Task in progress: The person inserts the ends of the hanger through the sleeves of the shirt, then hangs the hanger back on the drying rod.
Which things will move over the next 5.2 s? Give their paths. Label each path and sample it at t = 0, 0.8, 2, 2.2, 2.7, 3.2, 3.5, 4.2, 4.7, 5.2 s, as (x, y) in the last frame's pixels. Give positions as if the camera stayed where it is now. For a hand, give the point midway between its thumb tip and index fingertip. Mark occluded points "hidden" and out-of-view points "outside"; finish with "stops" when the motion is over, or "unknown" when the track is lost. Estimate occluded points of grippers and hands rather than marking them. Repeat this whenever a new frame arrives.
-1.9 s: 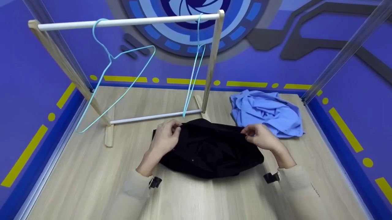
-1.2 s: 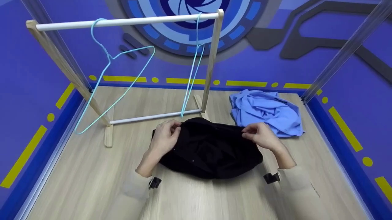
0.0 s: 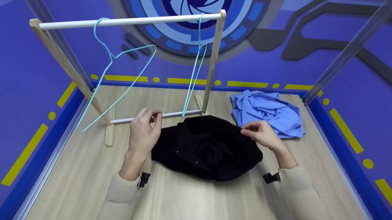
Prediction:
light blue wire hanger: (113, 59) (113, 59) (117, 58) (117, 58) (128, 59) (130, 58) (129, 58) (125, 63) (132, 75) (138, 84)
left hand: (163, 116) (138, 94) (108, 84) (111, 86) (115, 84) (117, 83) (116, 83) (116, 90) (118, 98) (121, 105)

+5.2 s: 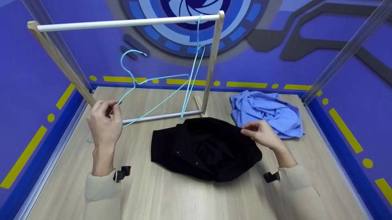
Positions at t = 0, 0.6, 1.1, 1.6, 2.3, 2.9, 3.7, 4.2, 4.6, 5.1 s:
light blue wire hanger: (137, 85) (140, 89) (140, 93) (142, 97) (150, 105) (160, 109) (173, 113) (178, 115) (183, 116) (188, 117)
left hand: (120, 106) (124, 108) (123, 110) (125, 114) (133, 118) (144, 121) (156, 125) (162, 127) (167, 127) (172, 129)
right hand: (243, 133) (243, 133) (243, 130) (243, 126) (243, 124) (241, 124) (239, 125) (237, 126) (236, 126) (233, 127)

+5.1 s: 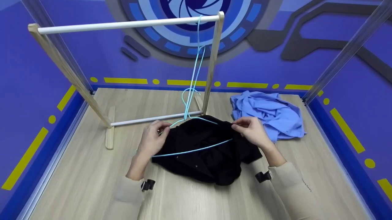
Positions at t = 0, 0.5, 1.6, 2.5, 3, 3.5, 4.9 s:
light blue wire hanger: (188, 118) (192, 119) (200, 120) (203, 121) (204, 122) (206, 122) (211, 119)
left hand: (173, 129) (176, 129) (184, 130) (187, 130) (188, 131) (189, 131) (186, 127)
right hand: (234, 128) (231, 128) (222, 130) (216, 135) (217, 134) (217, 127) (222, 127)

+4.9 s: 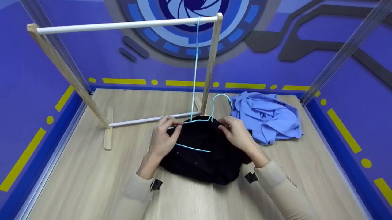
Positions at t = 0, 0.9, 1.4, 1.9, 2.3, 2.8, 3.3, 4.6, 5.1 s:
black shirt: (205, 150) (206, 148) (205, 147) (207, 145) (207, 144) (206, 144) (205, 142) stops
light blue wire hanger: (210, 120) (216, 112) (217, 112) (219, 111) (220, 111) (220, 111) stops
left hand: (185, 127) (182, 139) (185, 140) (171, 126) (168, 122) (167, 121) stops
right hand: (220, 127) (226, 122) (227, 121) (228, 120) (228, 120) (229, 121) (229, 120) (228, 121) (230, 117)

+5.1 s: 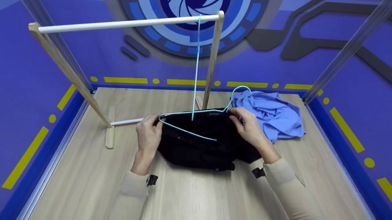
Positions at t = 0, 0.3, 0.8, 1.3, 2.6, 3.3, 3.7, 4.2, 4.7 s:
left hand: (166, 119) (169, 118) (165, 118) (166, 123) (178, 128) (175, 127) (169, 119) (167, 120) (164, 118)

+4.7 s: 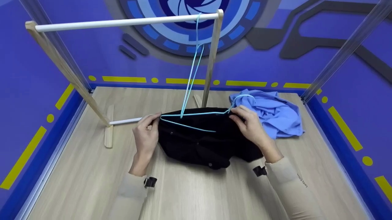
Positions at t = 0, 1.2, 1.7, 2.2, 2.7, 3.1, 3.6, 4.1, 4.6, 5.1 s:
black shirt: (208, 137) (212, 141) (210, 141) (210, 141) (209, 142) (209, 142) (208, 142) (208, 143) (207, 144) (206, 146)
light blue wire hanger: (226, 113) (222, 114) (221, 114) (219, 113) (214, 113) (213, 114) (215, 115) (216, 116) (216, 117) (214, 120)
left hand: (163, 117) (181, 127) (199, 133) (210, 137) (215, 139) (214, 139) (204, 135) (198, 132) (180, 122) (182, 129)
right hand: (231, 117) (229, 119) (227, 118) (225, 117) (220, 117) (220, 118) (221, 119) (222, 120) stops

